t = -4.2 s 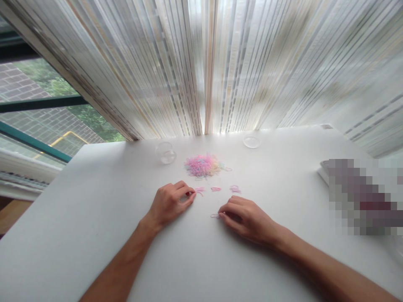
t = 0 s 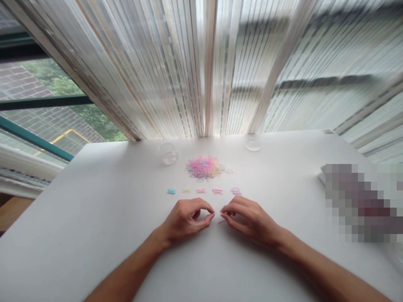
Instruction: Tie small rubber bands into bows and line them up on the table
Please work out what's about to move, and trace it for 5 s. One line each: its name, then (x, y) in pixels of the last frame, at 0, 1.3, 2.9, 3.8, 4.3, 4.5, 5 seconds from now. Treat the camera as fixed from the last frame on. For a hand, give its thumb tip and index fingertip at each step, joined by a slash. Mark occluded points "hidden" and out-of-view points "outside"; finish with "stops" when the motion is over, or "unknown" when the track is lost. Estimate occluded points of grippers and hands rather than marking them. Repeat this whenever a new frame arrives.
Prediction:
purple rubber band: (221, 221) hidden hidden hidden hidden hidden (216, 211)
right hand: (225, 214)/(222, 216) (228, 221)/(225, 224) unknown

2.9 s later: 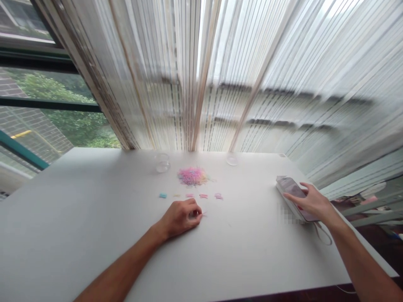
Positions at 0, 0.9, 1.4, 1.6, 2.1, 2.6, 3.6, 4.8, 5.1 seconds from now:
pink rubber band: (204, 214) (200, 213) (201, 212) (200, 211) (200, 210) (178, 193) (191, 195) hidden hidden
purple rubber band: hidden hidden hidden hidden (203, 210) (201, 210) (200, 210) (220, 193) (219, 195)
left hand: (198, 215)/(199, 218) (194, 212)/(195, 215) (195, 212)/(197, 214) (195, 212)/(197, 214) (196, 210)/(198, 211) (173, 192)/(174, 192) (185, 196)/(187, 195) (196, 211)/(198, 212) (197, 210)/(199, 212)

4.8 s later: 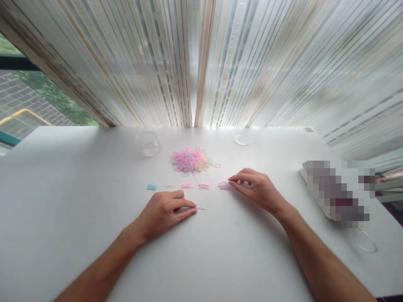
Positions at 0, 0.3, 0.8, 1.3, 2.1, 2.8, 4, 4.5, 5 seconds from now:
purple rubber band: (201, 209) (202, 209) (200, 207) (200, 203) (202, 207) (206, 207) (225, 181) (223, 186) (223, 188)
left hand: (193, 208)/(195, 208) (194, 206)/(197, 207) (193, 205)/(195, 207) (194, 204)/(195, 206) (195, 206)/(197, 208) (176, 188)/(179, 188) (189, 203)/(191, 205) stops
right hand: (232, 182)/(229, 185) (230, 187)/(228, 189) (232, 186)/(229, 187) (211, 209)/(207, 205) (211, 207)/(208, 210) (211, 208)/(208, 212) (232, 183)/(231, 186) (232, 189)/(229, 192) (231, 192)/(230, 195)

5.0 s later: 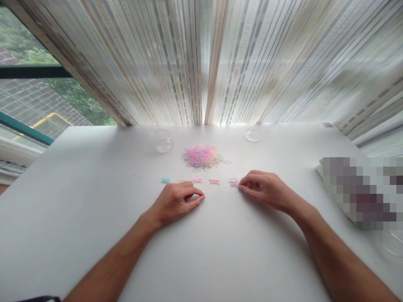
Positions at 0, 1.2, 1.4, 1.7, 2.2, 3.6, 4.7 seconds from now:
left hand: (200, 196)/(202, 198) (193, 149)/(192, 150) (196, 136)/(196, 138) (198, 153)/(201, 151) (193, 153)/(196, 153) (195, 149)/(195, 152) (196, 149)/(194, 152)
right hand: (242, 188)/(241, 190) (236, 182)/(233, 180) (241, 174)/(237, 177) stops

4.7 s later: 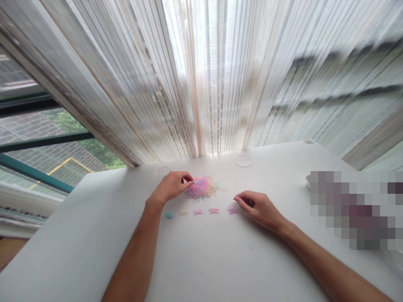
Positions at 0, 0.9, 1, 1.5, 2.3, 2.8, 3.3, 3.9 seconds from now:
pink rubber band: hidden hidden hidden hidden hidden hidden (195, 184) (217, 198)
left hand: (193, 182)/(192, 184) (192, 182)/(193, 184) (192, 183)/(193, 184) (195, 189)/(197, 188) (196, 188)/(195, 190) (195, 186)/(195, 189) (194, 185)/(193, 187) (213, 201)/(214, 203)

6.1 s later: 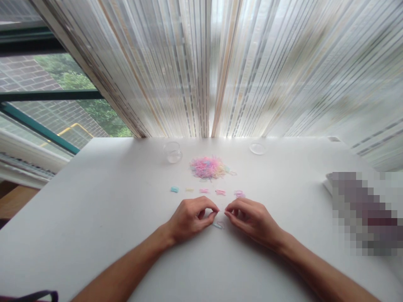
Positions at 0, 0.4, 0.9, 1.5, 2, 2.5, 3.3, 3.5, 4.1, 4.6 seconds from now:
pink rubber band: (222, 211) (222, 211) (220, 212) (221, 211) (216, 204) (204, 192) stops
purple rubber band: (220, 225) (220, 225) (220, 225) (220, 225) (220, 225) (220, 225) (220, 225) (220, 225) (220, 225) (223, 217)
left hand: (213, 213)/(218, 214) (213, 213)/(217, 214) (213, 212)/(215, 213) (213, 212)/(215, 213) (209, 203)/(212, 204) (197, 193)/(200, 192) (204, 194)/(203, 193) (203, 193)/(201, 193) (216, 221)/(221, 217) (217, 217)/(219, 216)
right hand: (228, 212)/(227, 215) (230, 212)/(227, 216) (230, 212)/(228, 215) (229, 212)/(227, 215) (230, 211)/(225, 211) (230, 210)/(226, 212) (229, 212)/(225, 215) (228, 215)/(224, 215) (228, 221)/(224, 223) (229, 216)/(226, 218)

